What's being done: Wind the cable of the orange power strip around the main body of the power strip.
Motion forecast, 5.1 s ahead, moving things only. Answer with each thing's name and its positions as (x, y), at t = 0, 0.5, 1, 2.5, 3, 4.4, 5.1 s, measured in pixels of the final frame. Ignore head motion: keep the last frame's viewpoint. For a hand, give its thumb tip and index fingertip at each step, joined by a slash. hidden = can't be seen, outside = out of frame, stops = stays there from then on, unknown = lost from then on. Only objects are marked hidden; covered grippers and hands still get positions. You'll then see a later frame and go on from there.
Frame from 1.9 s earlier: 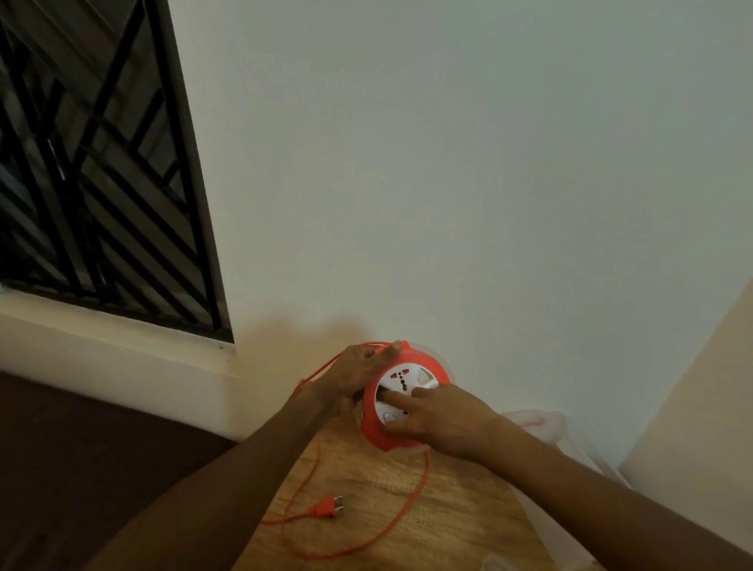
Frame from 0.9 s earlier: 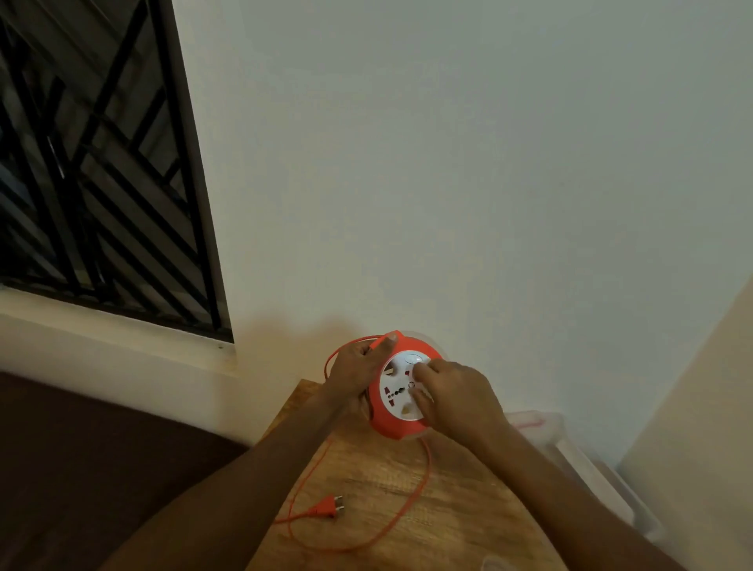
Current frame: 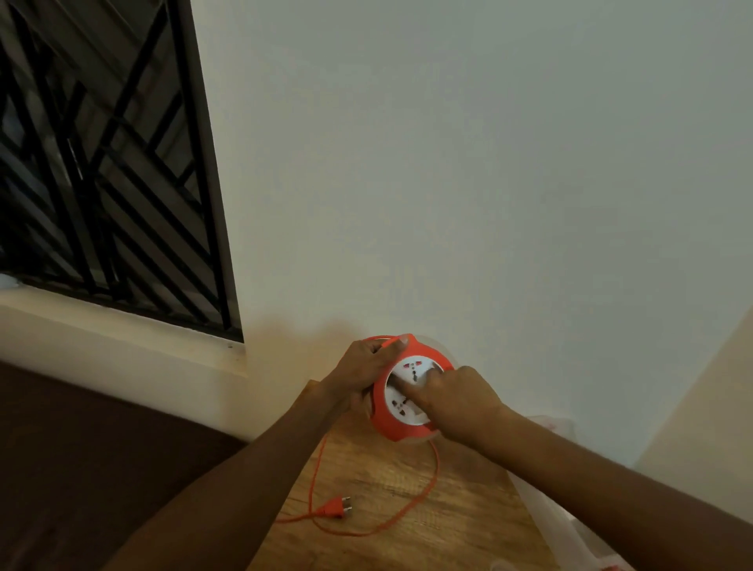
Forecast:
orange round power strip reel: (413, 389) (412, 387) (411, 394) (397, 467) (385, 498) (386, 506) (385, 511)
left hand: (408, 338)/(408, 353) (400, 335)/(403, 352) (407, 340)/(411, 356) (386, 414)/(388, 442) (384, 442)/(387, 465) (390, 449)/(391, 473) (415, 458)/(406, 477)
right hand: (423, 409)/(389, 367) (412, 409)/(417, 367) (439, 435)/(397, 395) (402, 501)/(394, 479) (400, 539)/(366, 520) (428, 552)/(390, 533) (418, 537)/(377, 520)

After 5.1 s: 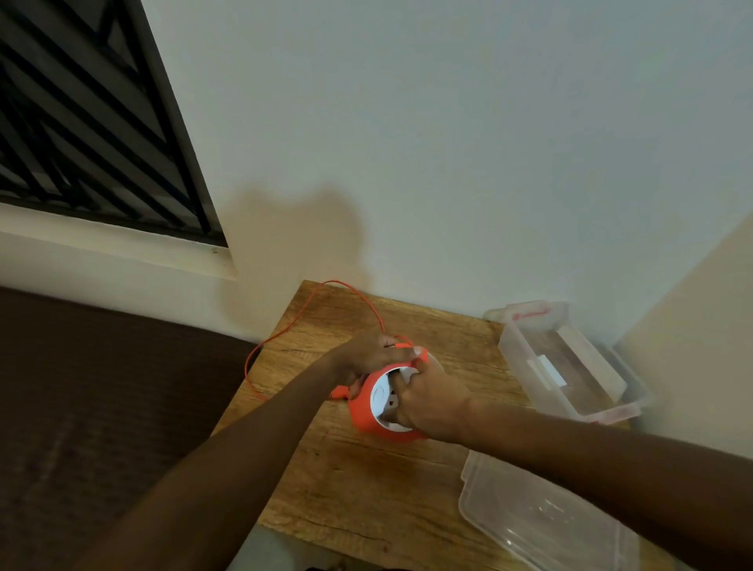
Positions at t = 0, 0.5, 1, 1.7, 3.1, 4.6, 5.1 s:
orange round power strip reel: (391, 394) (405, 379) (410, 387) (420, 382) (409, 395) (395, 393) (407, 377)
left hand: (418, 348)/(410, 365) (394, 334)/(396, 355) (408, 342)/(411, 359) (411, 347)/(409, 369) (403, 353)/(402, 370) (401, 347)/(399, 365) (396, 333)/(401, 346)
right hand: (423, 414)/(383, 403) (393, 397)/(385, 360) (409, 418)/(393, 365) (409, 367)/(412, 379) (406, 387)/(412, 376) (419, 410)/(376, 386) (401, 374)/(417, 352)

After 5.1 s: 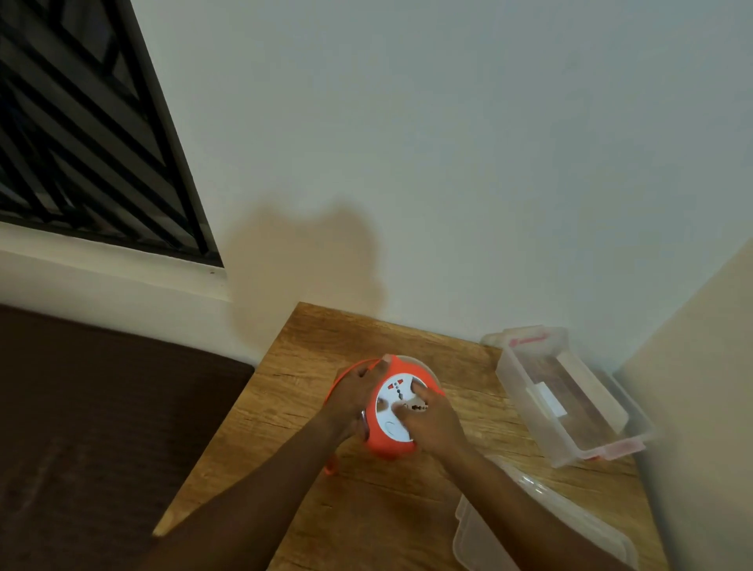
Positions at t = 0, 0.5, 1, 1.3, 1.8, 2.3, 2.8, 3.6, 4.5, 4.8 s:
orange round power strip reel: (400, 406) (393, 415) (391, 412) (398, 400) (396, 395) (403, 372) (403, 379) (383, 402) (376, 384) (381, 391)
left hand: (389, 360)/(395, 372) (392, 365)/(395, 376) (389, 363)/(391, 372) (391, 355)/(394, 365) (391, 348)/(391, 358) (382, 329)/(389, 340) (380, 336)/(388, 346) (382, 352)/(385, 365) (372, 330)/(380, 340) (370, 341)/(377, 347)
right hand: (393, 403)/(411, 379) (428, 454)/(392, 433) (414, 440)/(374, 400) (411, 434)/(378, 386) (389, 416)/(378, 371) (384, 367)/(407, 338) (397, 377)/(418, 355) (411, 434)/(368, 420) (390, 409)/(355, 365) (390, 418)/(358, 378)

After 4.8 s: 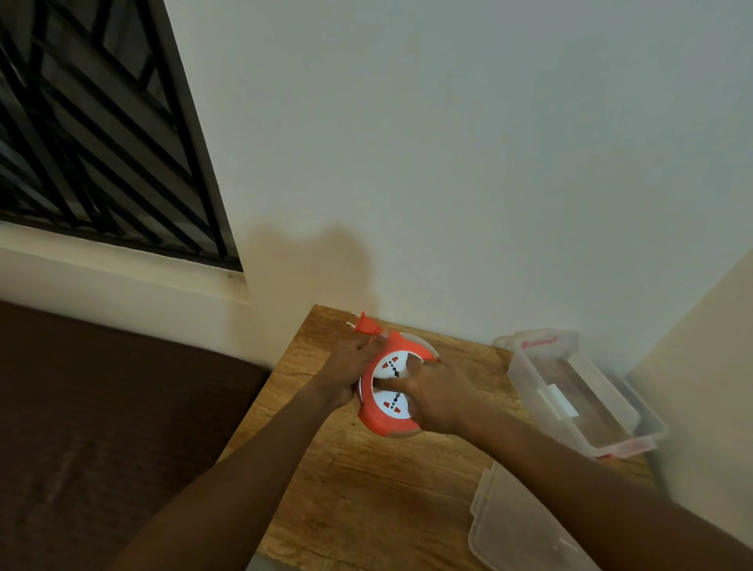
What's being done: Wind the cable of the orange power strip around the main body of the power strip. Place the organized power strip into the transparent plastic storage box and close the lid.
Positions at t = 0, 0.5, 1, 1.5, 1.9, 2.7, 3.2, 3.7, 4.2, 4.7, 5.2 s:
orange round power strip reel: (398, 384) (371, 370) (351, 363) (346, 365) stops
transparent plastic storage box: (582, 396) (582, 396) (582, 396) (582, 396) (582, 396) (579, 394) (572, 393) (524, 363) (449, 364) (448, 373) (448, 381)
transparent plastic box lid: (529, 527) (529, 527) (529, 527) (529, 527) (529, 527) (604, 527) (604, 527) (540, 464) (469, 485) (444, 484) (431, 483)
left hand: (387, 336)/(392, 343) (347, 333)/(357, 344) (324, 362)/(331, 352) (319, 364)/(322, 359) (386, 348)/(386, 340) (530, 366)/(526, 345) (521, 368)/(510, 365) (470, 351)/(461, 335) (391, 362)/(385, 357) (394, 366)/(383, 354) (391, 375)/(384, 362)
right hand: (406, 410)/(375, 371) (390, 382)/(394, 383) (371, 369)/(381, 371) (364, 368)/(376, 370) (429, 386)/(440, 381) outside outside (589, 508)/(571, 502) (530, 493)/(515, 495) (512, 503)/(498, 489) (505, 494)/(489, 492)

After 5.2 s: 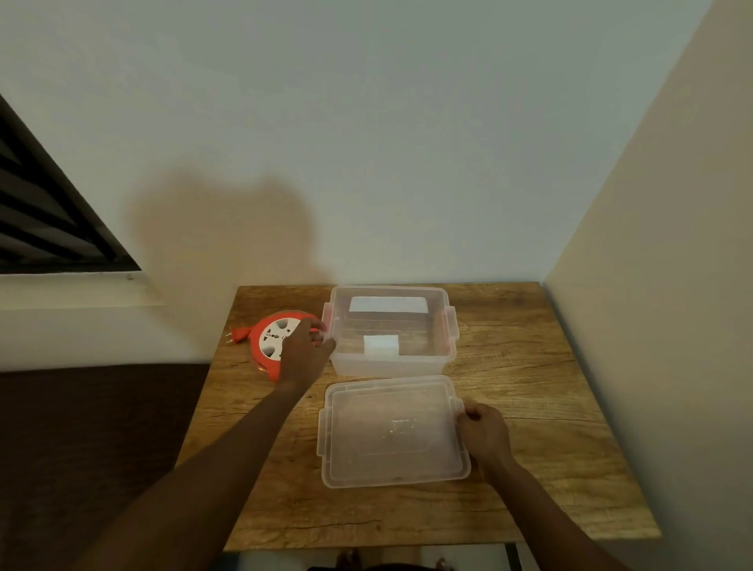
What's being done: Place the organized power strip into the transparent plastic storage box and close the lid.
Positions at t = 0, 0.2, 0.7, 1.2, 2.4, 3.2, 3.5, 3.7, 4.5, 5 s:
orange round power strip reel: (281, 341) (281, 341) (281, 341) (281, 341) (235, 348) (396, 303) (396, 318) (393, 325) stops
left hand: (333, 340)/(323, 328) (334, 344)/(324, 333) (334, 342)/(322, 333) (262, 301)/(260, 310) (206, 311)/(214, 338) (387, 310)/(364, 276) (387, 324)/(375, 300) (384, 333)/(370, 309) (370, 330)/(365, 318) (323, 409)/(322, 416)
right hand: (462, 415)/(448, 419) (462, 416)/(448, 420) (455, 417)/(463, 418) (308, 429)/(299, 389) (237, 355)/(269, 329) (413, 300)/(418, 300) (412, 310)/(426, 308) (414, 317)/(427, 314) (412, 317)/(425, 303) (461, 419)/(456, 419)

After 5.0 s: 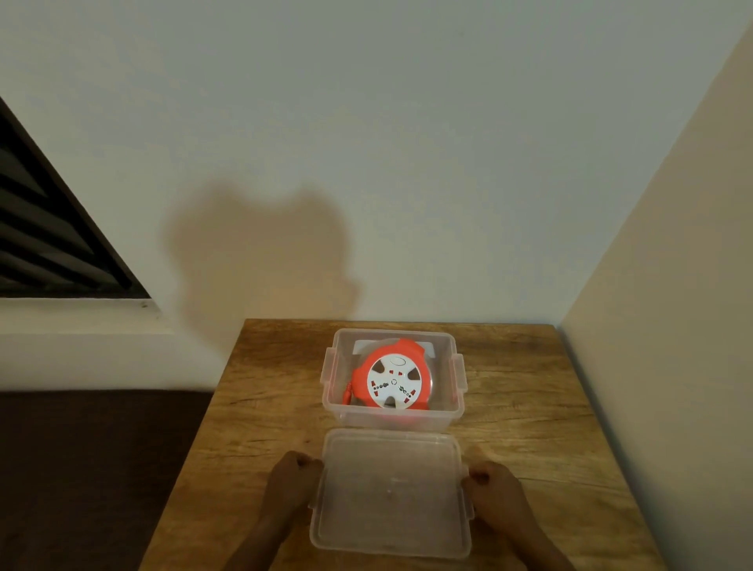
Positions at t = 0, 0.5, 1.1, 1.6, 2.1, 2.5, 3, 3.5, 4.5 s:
transparent plastic box lid: (392, 492) (374, 473) (398, 349) (397, 361) (392, 371) stops
left hand: (319, 459)/(317, 468) (288, 448)/(298, 445) (310, 319)/(333, 328) (323, 369)/(326, 356) (320, 374)/(328, 374) (322, 375)/(330, 392) (318, 377)/(326, 392) (386, 359)/(394, 329) (399, 372)/(384, 343)
right hand: (466, 481)/(461, 481) (471, 471)/(459, 464) (485, 355)/(481, 342) (471, 365)/(468, 358) (445, 393)/(463, 370) (347, 433)/(337, 401) (345, 409)/(343, 381) (443, 391)/(451, 371) (455, 399)/(459, 395)

